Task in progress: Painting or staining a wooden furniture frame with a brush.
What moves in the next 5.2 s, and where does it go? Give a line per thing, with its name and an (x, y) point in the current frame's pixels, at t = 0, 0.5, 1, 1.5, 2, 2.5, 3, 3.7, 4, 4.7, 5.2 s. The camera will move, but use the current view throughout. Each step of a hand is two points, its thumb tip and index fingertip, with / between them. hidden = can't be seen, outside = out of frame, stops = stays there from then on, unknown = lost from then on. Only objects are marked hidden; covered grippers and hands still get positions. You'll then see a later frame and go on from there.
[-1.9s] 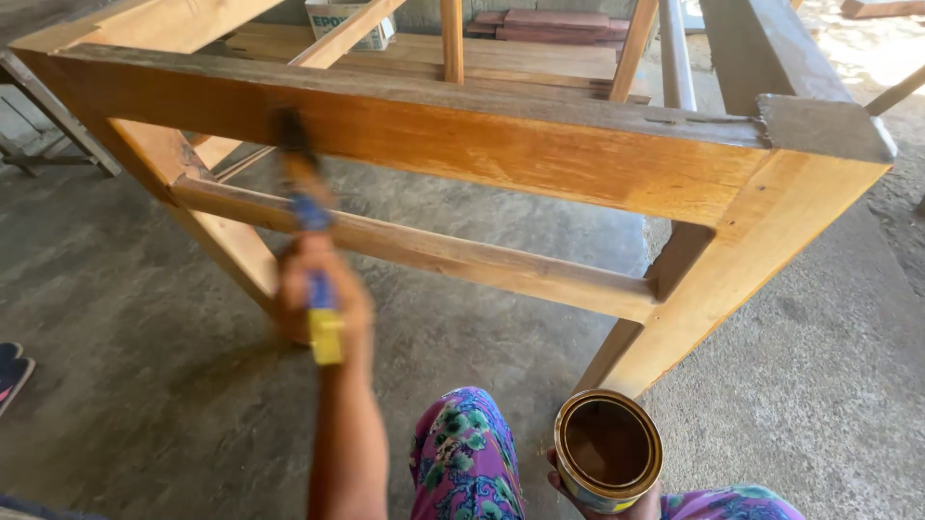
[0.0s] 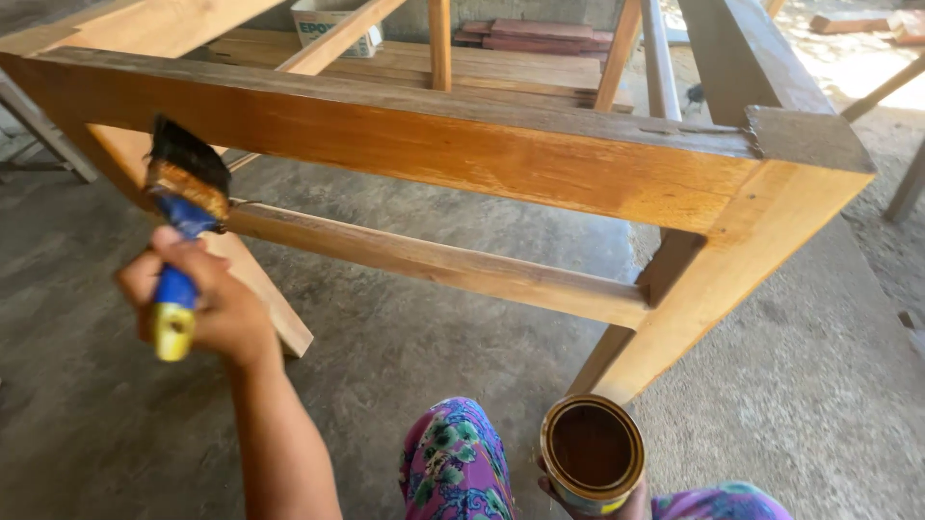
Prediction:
paintbrush with blue and yellow handle: (182, 231) (541, 411) (626, 426) (628, 459) (608, 461) (636, 488) (607, 469) (602, 471) (607, 472) (573, 447) (598, 460)
open can of wood stain: hidden (619, 470) (620, 507) (624, 503) (609, 492) (622, 442) (640, 495) (642, 497) (648, 498) (628, 485) (631, 476)
left hand: (184, 239)/(197, 255) (531, 398)/(524, 394) (656, 425)/(622, 433) (644, 457)/(628, 453) (633, 459)/(608, 456) (652, 499)/(643, 474) (647, 488)/(618, 484) (636, 477)/(607, 476) (641, 473)/(616, 471) (598, 445)/(586, 445) (599, 451)/(588, 448)

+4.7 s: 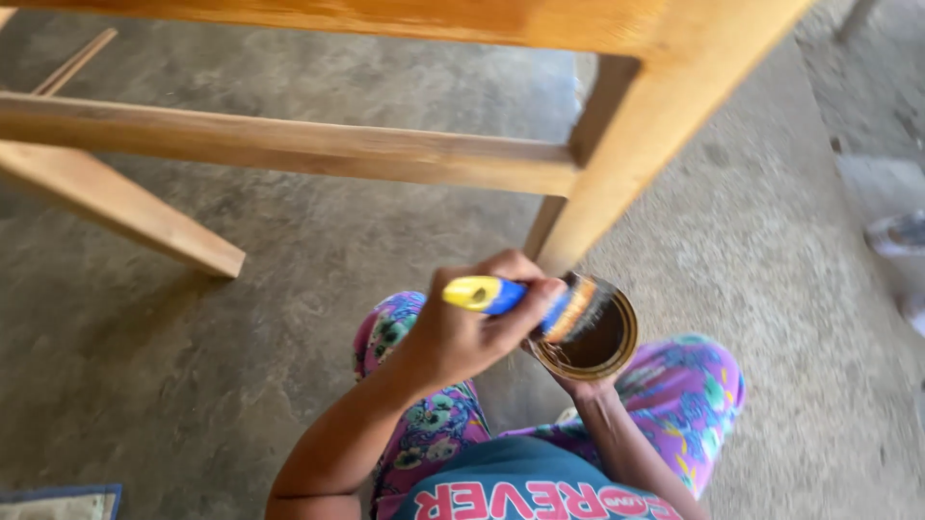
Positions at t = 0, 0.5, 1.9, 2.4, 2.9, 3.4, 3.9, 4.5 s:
paintbrush with blue and yellow handle: (532, 303) (558, 314) (615, 112) (710, 183) (718, 86) (570, 269) (600, 280) (551, 206)
open can of wood stain: (585, 331) (589, 322) (601, 313) (613, 316) (629, 317) (674, 318) (674, 322) (682, 325)
left hand: (559, 300)/(546, 300) (560, 306)/(548, 303) (627, 135)/(600, 137) (734, 218)/(707, 205) (804, 84)/(735, 97) (580, 294)/(568, 281) (621, 314)/(601, 301) (577, 284)/(550, 281)
right hand: (613, 308)/(577, 286) (623, 308)/(590, 285) (650, 310)/(600, 280) (662, 314)/(606, 280) (677, 316)/(619, 280) (712, 323)/(659, 275) (714, 326)/(661, 276) (721, 332)/(666, 279)

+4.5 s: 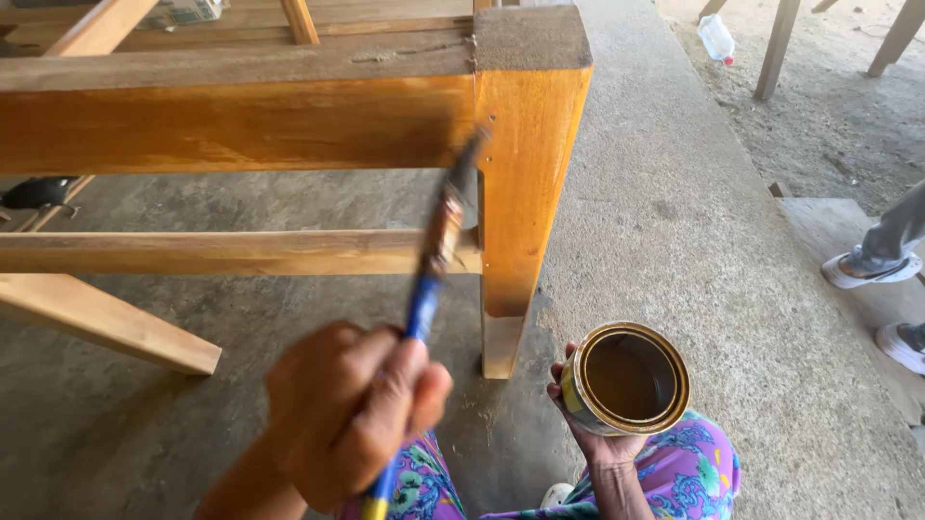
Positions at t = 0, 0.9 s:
paintbrush with blue and yellow handle: (422, 311) (440, 247)
left hand: (459, 372)/(429, 375) (446, 261)/(409, 271)

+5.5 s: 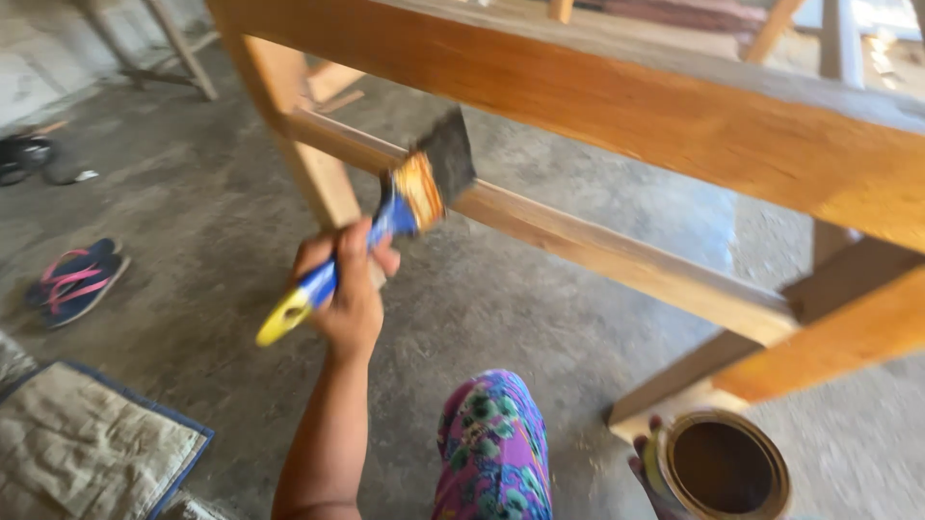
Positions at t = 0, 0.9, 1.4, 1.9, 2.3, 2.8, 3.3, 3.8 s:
paintbrush with blue and yellow handle: (382, 227) (663, 445) (664, 447) (612, 423) (564, 385) (559, 403) (491, 342) (441, 278)
open can of wood stain: hidden (649, 482) (634, 492) (644, 476) (645, 457) (662, 459) (658, 447) (635, 417)
left hand: (347, 231)/(358, 226) (699, 444)/(664, 443) (685, 447)/(660, 440) (635, 406)/(612, 425) (555, 349)/(553, 367) (554, 373)/(554, 390) (450, 341)/(460, 335) (425, 277)/(423, 278)

